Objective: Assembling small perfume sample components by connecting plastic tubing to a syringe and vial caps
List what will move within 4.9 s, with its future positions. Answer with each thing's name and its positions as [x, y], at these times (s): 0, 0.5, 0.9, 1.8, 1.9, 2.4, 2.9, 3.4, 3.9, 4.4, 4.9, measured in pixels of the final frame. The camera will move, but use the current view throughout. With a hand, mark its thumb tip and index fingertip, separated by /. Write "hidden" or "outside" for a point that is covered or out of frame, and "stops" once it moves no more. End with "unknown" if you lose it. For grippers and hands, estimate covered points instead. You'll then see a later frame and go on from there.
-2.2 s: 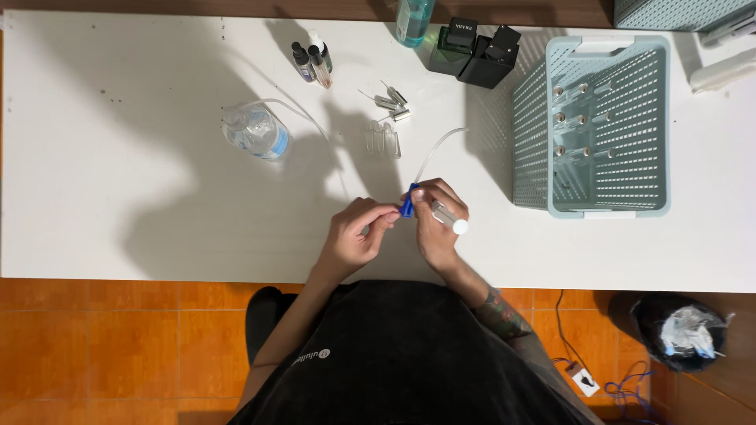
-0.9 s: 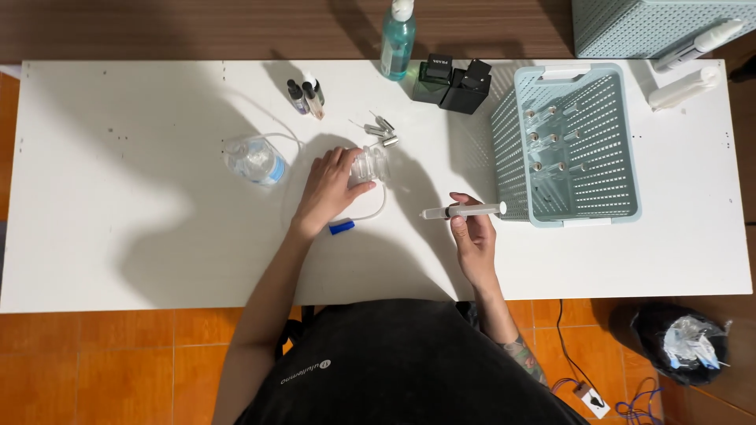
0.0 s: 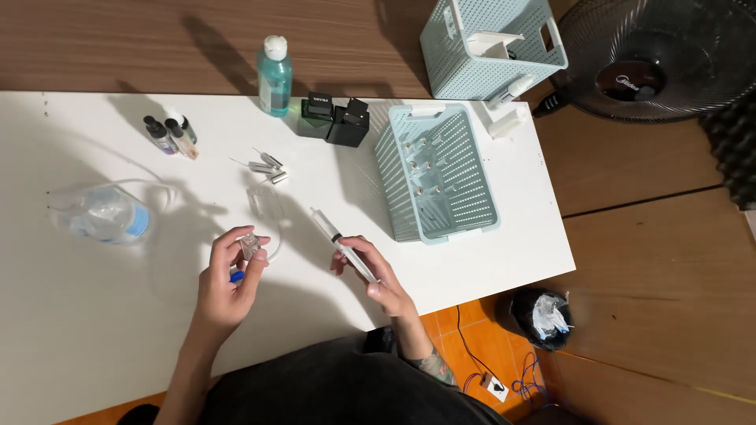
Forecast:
plastic syringe: [345, 248] [363, 242] [371, 241] [358, 240] [358, 239] [357, 238] [356, 237] [355, 238] stops
small clear glass vial: [250, 246] [265, 253] [278, 244] [293, 248] stops
left hand: [262, 257]/[249, 231] [279, 258]/[268, 236] [292, 251]/[282, 230] [304, 254]/[298, 236] stops
right hand: [363, 297]/[340, 242] [373, 303]/[359, 237] [458, 273]/[375, 232] [450, 237]/[370, 238] [451, 235]/[370, 236] [448, 231]/[369, 235] [442, 227]/[370, 233] [438, 227]/[373, 233] [433, 227]/[375, 234] [429, 227]/[375, 234] [424, 225]/[373, 233]

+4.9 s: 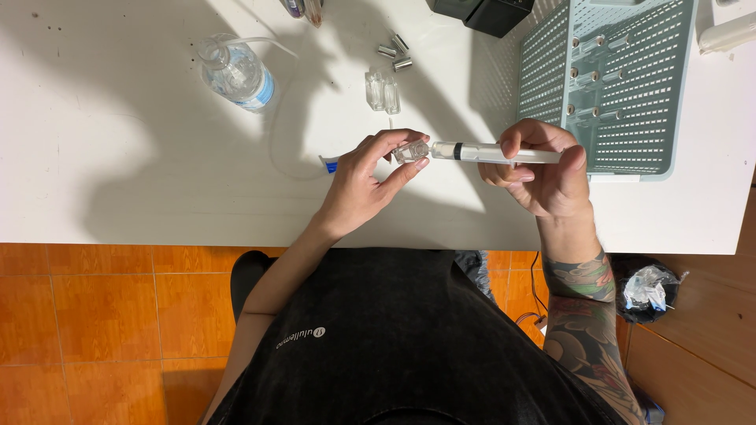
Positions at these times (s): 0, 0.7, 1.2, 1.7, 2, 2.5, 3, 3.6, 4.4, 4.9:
plastic syringe: [493, 153] [450, 99] [222, 34] [255, 57] [275, 70] [305, 92] [431, 130] stops
small clear glass vial: [411, 152] [376, 143] [337, 160] [337, 156] [336, 153] [329, 153] [337, 147] [358, 141] [384, 141] [395, 146]
silver spray cap with dip tube: [403, 64] [403, 64] [403, 64] [403, 64] [403, 64] [403, 64] [403, 64] [417, 71] [413, 135] [414, 145]
left hand: [420, 162]/[419, 138] [387, 152]/[384, 130] [349, 164]/[347, 146] [349, 161]/[345, 143] [348, 160]/[344, 142] [345, 158]/[334, 141] [350, 154]/[341, 137] [367, 147]/[364, 128] [396, 149]/[390, 128] [405, 154]/[402, 132]
right hand: [584, 153]/[504, 150] [536, 97]/[458, 101] [226, 7]/[202, 29] [165, 21]/[164, 43] [170, 30]/[174, 50] [306, 96]/[283, 72] [428, 123]/[427, 96] [419, 79]/[418, 67] [418, 140]/[411, 129] [403, 154]/[414, 134]

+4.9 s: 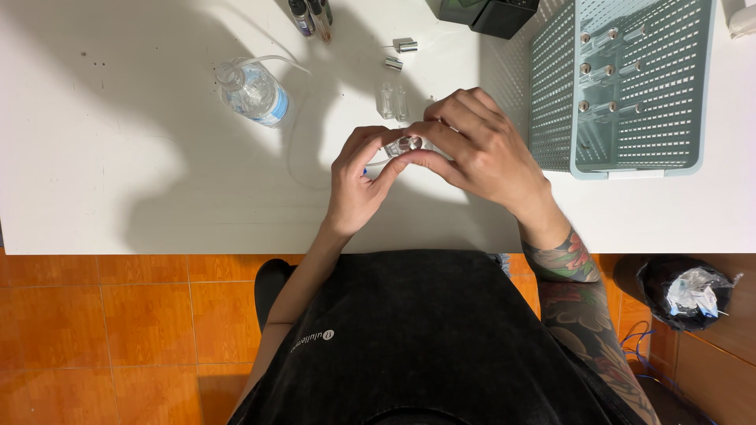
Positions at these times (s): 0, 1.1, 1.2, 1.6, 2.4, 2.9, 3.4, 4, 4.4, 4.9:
plastic syringe: [436, 126] [436, 126] [436, 126] [436, 126] [436, 126] [436, 126] [436, 126] [436, 126] [458, 126] [461, 158]
clear tubing with blue roller clamp: [366, 172] [366, 172] [366, 172] [366, 172] [366, 172] [366, 172] [366, 172] [329, 170] [353, 163] [369, 162]
small clear glass vial: [398, 146] [430, 167] [432, 168] [441, 170] [603, 140] [578, 140] stops
silver spray cap with dip tube: [412, 143] hidden hidden [466, 166] [608, 138] [580, 136] stops
left hand: [408, 154]/[404, 131] [428, 169]/[421, 153] [430, 171]/[422, 157] [439, 180]/[430, 158] [377, 148]/[364, 118] [384, 146]/[376, 115] [387, 146]/[383, 128] [396, 149]/[391, 144] [379, 140]/[391, 130] [401, 155]/[405, 150]
right hand: [402, 153]/[413, 132] [445, 172]/[433, 162] [450, 169]/[443, 166] [458, 174]/[463, 163] [597, 137]/[595, 137] [578, 136]/[580, 139] [584, 140]/[582, 116] [430, 135]/[452, 107] [456, 135]/[455, 114] [446, 164]/[448, 145]

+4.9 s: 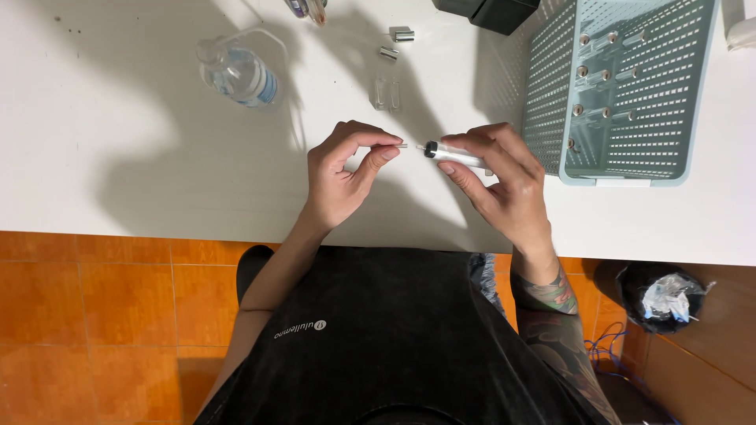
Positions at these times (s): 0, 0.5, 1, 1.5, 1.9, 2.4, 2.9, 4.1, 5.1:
plastic syringe: [455, 155] [452, 159] [450, 162] [450, 163] [448, 164] [471, 169] [493, 160] [495, 163] [486, 168]
clear tubing with blue roller clamp: [360, 153] [362, 161] [360, 172] [331, 145] [332, 145] [378, 152] [373, 148] [368, 137] [385, 144]
left hand: [393, 148]/[398, 143] [395, 154]/[400, 145] [397, 158]/[402, 149] [397, 162]/[404, 157] [399, 161]/[406, 158] [405, 171]/[402, 132] [383, 156]/[384, 142] [354, 154]/[363, 127] [367, 161]/[366, 149]
right hand: [438, 160]/[442, 140] [439, 160]/[441, 143] [441, 163]/[442, 148] [439, 166]/[442, 152] [438, 166]/[440, 153] [448, 172]/[455, 153] [475, 163]/[480, 145] [477, 164]/[482, 147] [470, 174]/[469, 157]

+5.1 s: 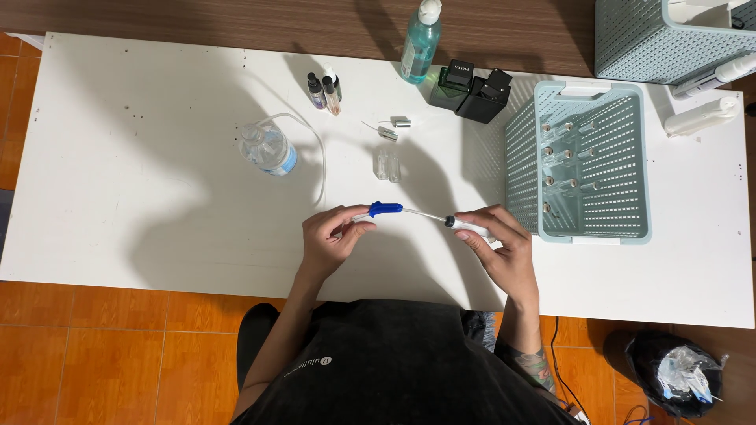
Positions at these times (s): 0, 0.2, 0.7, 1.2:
plastic syringe: [470, 227] [469, 227] [462, 233] [459, 238]
clear tubing with blue roller clamp: [385, 209] [387, 206] [371, 227] [352, 226]
left hand: [370, 221]/[369, 211] [364, 216]/[371, 208] [369, 250]/[370, 234] [385, 249]/[388, 236]
right hand: [457, 231]/[455, 218] [456, 232]/[454, 218] [447, 236]/[445, 222] [443, 241]/[441, 227]

